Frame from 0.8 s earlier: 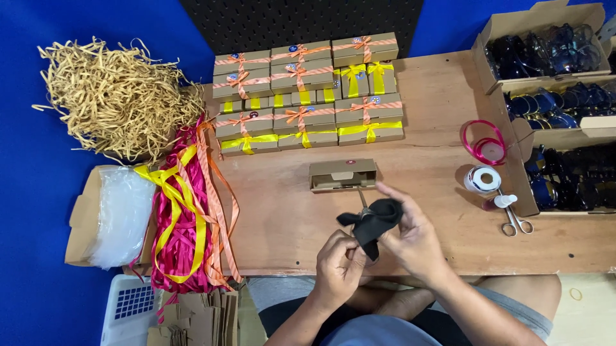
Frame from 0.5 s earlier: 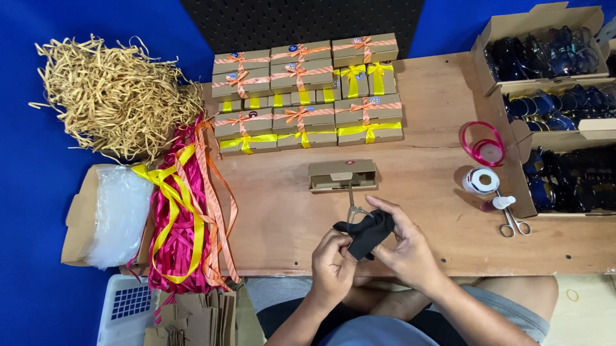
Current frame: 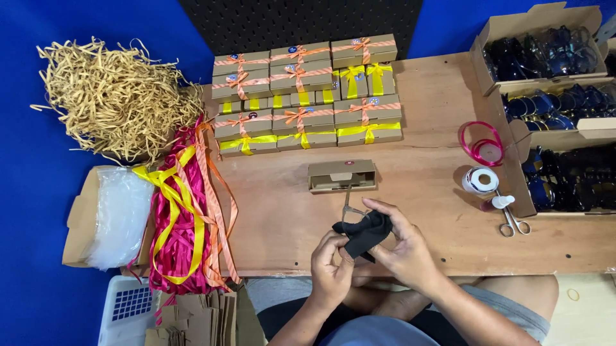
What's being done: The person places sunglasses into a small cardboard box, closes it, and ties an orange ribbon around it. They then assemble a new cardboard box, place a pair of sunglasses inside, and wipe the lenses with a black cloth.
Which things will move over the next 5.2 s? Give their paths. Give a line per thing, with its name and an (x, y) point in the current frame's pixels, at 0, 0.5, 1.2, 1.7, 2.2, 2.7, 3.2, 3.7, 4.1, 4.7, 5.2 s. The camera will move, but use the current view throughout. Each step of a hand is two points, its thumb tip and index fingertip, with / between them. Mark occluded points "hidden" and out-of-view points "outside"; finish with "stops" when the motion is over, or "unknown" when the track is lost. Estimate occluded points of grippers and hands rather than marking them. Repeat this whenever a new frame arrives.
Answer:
black cleaning cloth: (366, 234) (365, 233) (366, 244) (399, 229) (375, 226) (375, 230) (377, 230) (378, 232) (380, 232) (378, 237) (370, 242)
thin metal-framed sunglasses: (353, 224) (355, 224) (362, 226) (358, 210) (370, 212) (363, 224) (354, 226) stops
left hand: (354, 248)/(353, 243) (359, 252)/(356, 248) (354, 244)/(350, 238) (345, 239)/(339, 234) (368, 256)/(369, 248) (360, 230)/(359, 229) (354, 226)/(357, 231) (354, 229)/(355, 235) stops
right hand: (365, 246)/(366, 201) (365, 248)/(366, 203) (373, 259)/(352, 226) (405, 242)/(402, 217) (376, 239)/(380, 206) (371, 246)/(374, 202) (373, 244)/(380, 207) (373, 247)/(376, 206) (376, 244)/(378, 207) (378, 253)/(373, 212) (375, 248)/(367, 226)

